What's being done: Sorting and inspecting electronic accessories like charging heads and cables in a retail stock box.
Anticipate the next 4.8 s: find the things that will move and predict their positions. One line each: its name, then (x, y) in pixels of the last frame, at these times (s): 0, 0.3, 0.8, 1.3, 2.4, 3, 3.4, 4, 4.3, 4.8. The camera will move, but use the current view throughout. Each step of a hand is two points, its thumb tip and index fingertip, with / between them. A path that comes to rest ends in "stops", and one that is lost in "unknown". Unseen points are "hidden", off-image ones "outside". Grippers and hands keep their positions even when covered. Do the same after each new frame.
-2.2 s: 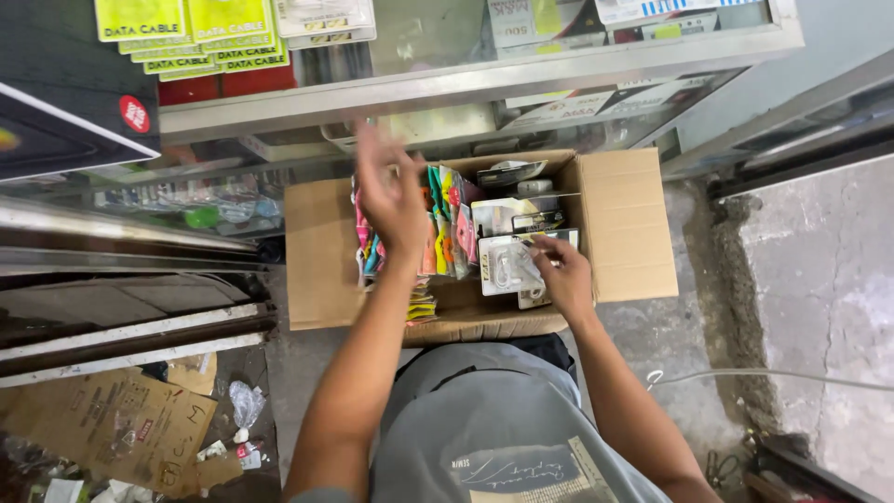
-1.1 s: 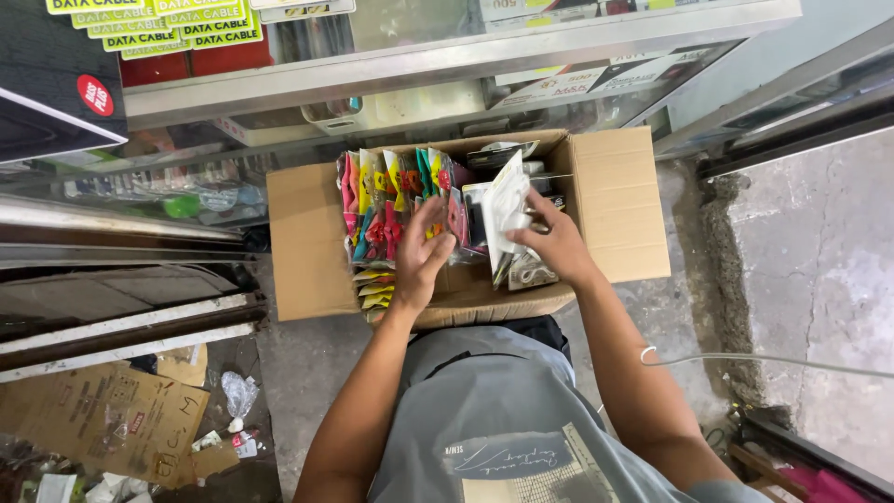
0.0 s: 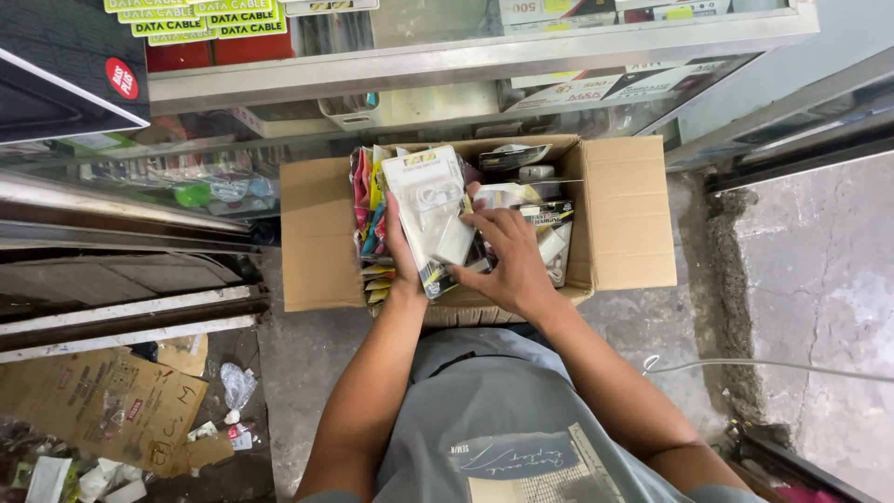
black and white backing card: (432, 218) (402, 200) (391, 203) (394, 194) (390, 124) (410, 220) (423, 222) stops
clear plastic blister tray: (444, 224) (436, 236) (443, 230) (460, 237) (493, 231) (516, 223) (508, 211) (489, 222) (485, 230) (482, 226)
white charger head: (454, 240) (446, 248) (457, 238) (472, 250) (493, 248) (517, 241) (525, 215) (496, 205) (479, 207) (477, 207)
coiled white cable: (434, 201) (425, 210) (423, 213) (445, 225) (495, 216) (512, 210) (500, 209) (493, 234) (491, 256) (488, 262)
left hand: (387, 194)/(447, 168) (354, 181)/(422, 155) (356, 221)/(383, 157) (362, 216)/(386, 147) (429, 146)/(343, 102) (467, 218)/(421, 176) (475, 226)/(496, 202) (467, 251)/(486, 211) (457, 251)/(489, 230) (477, 236)/(477, 219)
right hand: (455, 270)/(467, 216) (452, 281)/(466, 221) (483, 239)/(466, 241) (488, 236)/(468, 233) (501, 227)/(471, 223) (529, 224)/(501, 213) (543, 209)/(527, 177) (514, 213)/(505, 164) (499, 217)/(493, 189) (497, 224)/(502, 186)

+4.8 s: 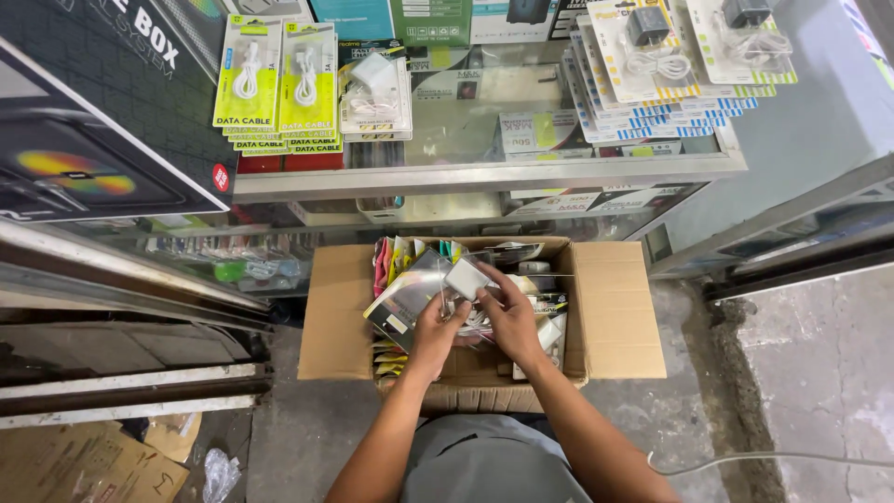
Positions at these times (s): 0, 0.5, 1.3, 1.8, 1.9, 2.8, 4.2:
clear plastic blister tray: (471, 296) (492, 307) (496, 326) (449, 296) (449, 297) (435, 270) (435, 288)
white charger head: (467, 279) (492, 298) (505, 318) (501, 292) (508, 280) (470, 273) (469, 281)
coiled white cable: (475, 328) (480, 324) (487, 340) (447, 315) (453, 311) hidden hidden
left hand: (466, 305)/(467, 291) (492, 323)/(485, 306) (503, 348)/(488, 327) (463, 311)/(448, 298) (448, 298)/(436, 284) (472, 288)/(456, 260) (466, 298)/(469, 291)
right hand: (482, 294)/(488, 263) (497, 322)/(505, 288) (507, 339)/(501, 310) (487, 309)/(503, 286) (510, 290)/(525, 270) (477, 282)/(476, 249) (477, 292)/(477, 260)

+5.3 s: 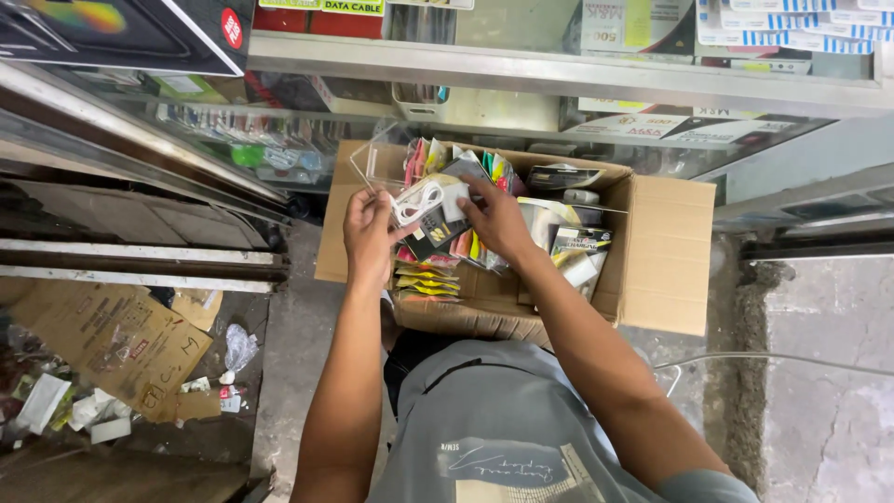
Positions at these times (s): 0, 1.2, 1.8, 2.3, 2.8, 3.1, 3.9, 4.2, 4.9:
clear plastic blister tray: (400, 176) (476, 183) (472, 184) (426, 191) (418, 203) stops
coiled white cable: (416, 204) (472, 221) (472, 214) (515, 184) (513, 186) (502, 189) (513, 225) (517, 241) (487, 219)
left hand: (381, 194)/(383, 190) (456, 217)/(461, 195) (450, 216)/(454, 192) (397, 220)/(395, 205) (394, 233)/(387, 221) (403, 226)/(395, 209) (516, 247)/(511, 235) (523, 258)/(520, 239) (487, 222)/(486, 188)
right hand: (461, 201)/(464, 179) (483, 228)/(487, 214) (492, 222)/(494, 209) (526, 202)/(525, 194) (520, 207)/(519, 201) (512, 211)/(511, 206) (532, 213)/(528, 207) (540, 208)/(530, 206) (514, 237)/(517, 224)

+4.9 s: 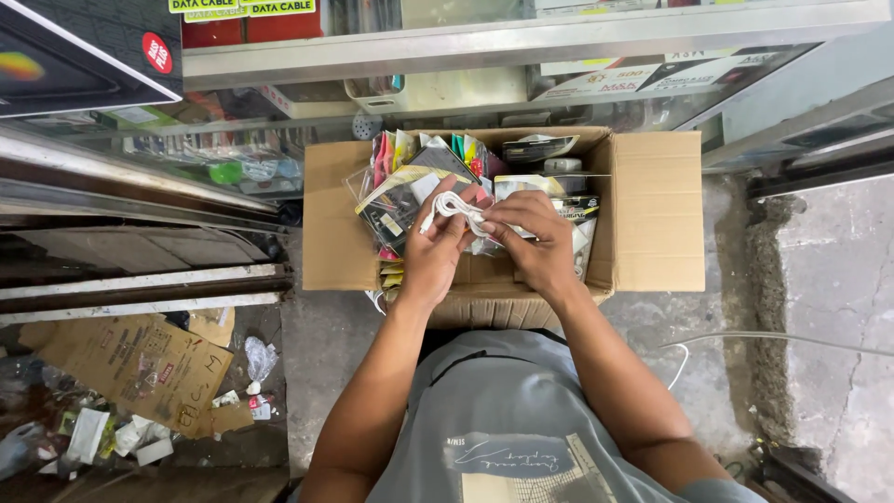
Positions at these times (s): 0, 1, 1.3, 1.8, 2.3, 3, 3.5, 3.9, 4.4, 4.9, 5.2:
clear plastic blister tray: (390, 203) (390, 203) (390, 203) (390, 203) (390, 203) (390, 203) (390, 203) (403, 207) (428, 215) (429, 211) (435, 212)
coiled white cable: (458, 212) (447, 209) (443, 215) (437, 216) (463, 219) (434, 252) (432, 252) (435, 249) (442, 246) stops
left hand: (459, 215)/(454, 179) (444, 213)/(440, 187) (450, 222)/(440, 198) (439, 224)/(423, 195) (462, 244)/(436, 195) (389, 246)/(388, 234) (380, 236)/(375, 234) (394, 246)/(388, 242) (413, 248)/(411, 237) (418, 245)/(419, 227) (425, 247)/(431, 230)
right hand: (487, 227)/(487, 214) (465, 243)/(470, 205) (471, 231)/(470, 212) (506, 209)/(505, 210) (481, 226)/(478, 205) (453, 250)/(448, 237) (452, 249)/(445, 235) (454, 246)/(446, 232) (460, 240)/(454, 231) (460, 240)/(457, 226) (463, 240)/(467, 231)

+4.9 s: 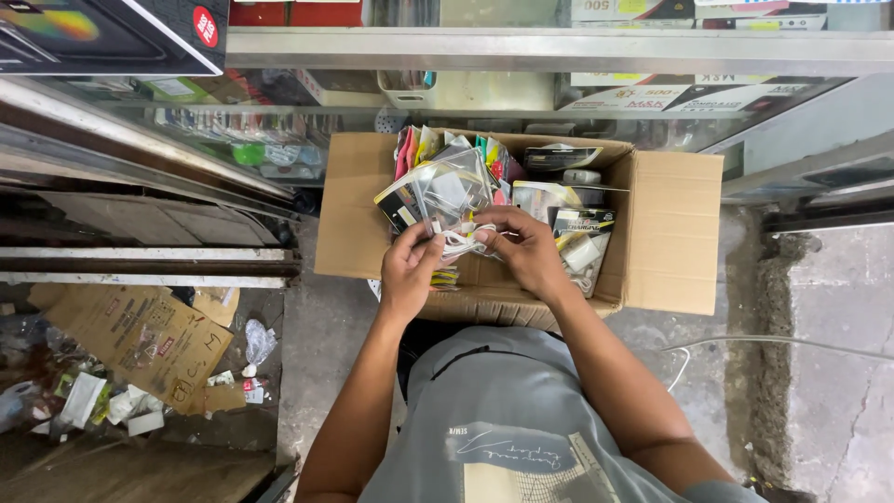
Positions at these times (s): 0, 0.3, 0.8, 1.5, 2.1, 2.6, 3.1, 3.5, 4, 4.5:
clear plastic blister tray: (453, 204) (459, 205) (458, 206) (449, 210) (452, 208) (449, 210) (412, 229) (387, 221) (398, 216) (440, 221)
white charger head: (448, 191) (448, 191) (448, 191) (448, 191) (448, 191) (448, 191) (448, 191) (445, 191) (489, 180) (576, 267)
coiled white cable: (462, 240) (463, 243) (462, 241) (457, 243) (457, 240) (457, 243) (421, 257) (402, 246) (411, 243) (449, 245)
left hand: (437, 238)/(439, 220) (444, 240)/(451, 224) (443, 238)/(449, 226) (434, 229)/(444, 220) (433, 226)/(445, 221) (446, 246)/(445, 232) (426, 266)/(423, 250) (401, 255)/(393, 239) (409, 253)/(400, 237) (443, 251)/(438, 232)
right hand: (479, 237)/(477, 222) (481, 237)/(487, 228) (483, 239)/(487, 229) (477, 241)/(481, 234) (480, 239)/(481, 235) (476, 245)/(480, 235) (446, 262)/(445, 253) (448, 194)/(460, 165) (506, 175)/(478, 157) (597, 290)/(574, 205)

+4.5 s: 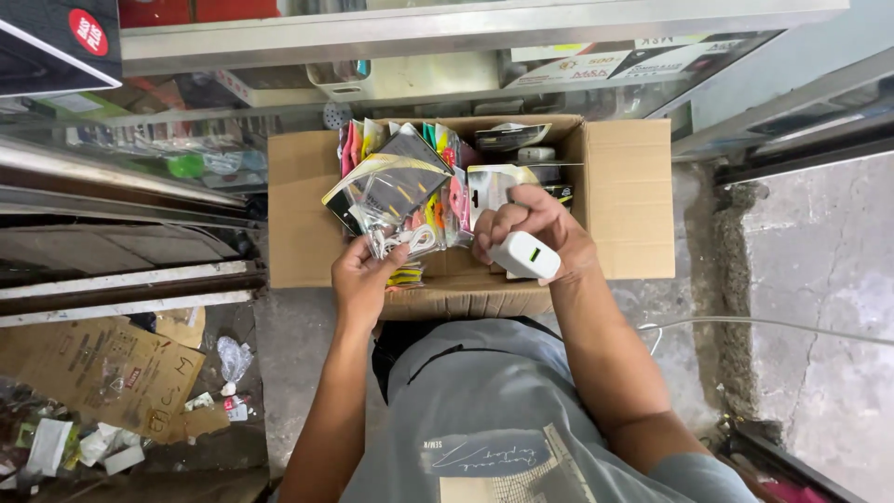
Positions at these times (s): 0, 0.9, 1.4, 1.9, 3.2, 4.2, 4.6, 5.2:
clear plastic blister tray: (393, 218) (411, 216) (392, 191) (383, 189) (383, 189) (417, 193) (472, 205) (467, 220)
white charger head: (525, 256) (485, 190) (483, 191) (468, 193) (468, 191) (480, 189) (466, 190) (465, 203)
coiled white cable: (405, 242) (425, 239) (390, 219) (372, 213) (372, 213) (413, 224) (465, 238) (469, 247)
left hand: (401, 248)/(393, 229) (418, 246)/(409, 229) (372, 210)/(358, 199) (427, 209)/(414, 190) (447, 219)/(439, 201) (391, 189)/(385, 186) (448, 213)/(446, 207) (451, 234)/(443, 219)
right hand: (555, 272)/(520, 189) (515, 171)/(471, 165) (509, 184)/(477, 164) (489, 195)/(472, 164) (492, 197)/(486, 166) (482, 198)/(497, 162) (469, 202)/(475, 178) (475, 203)/(476, 186)

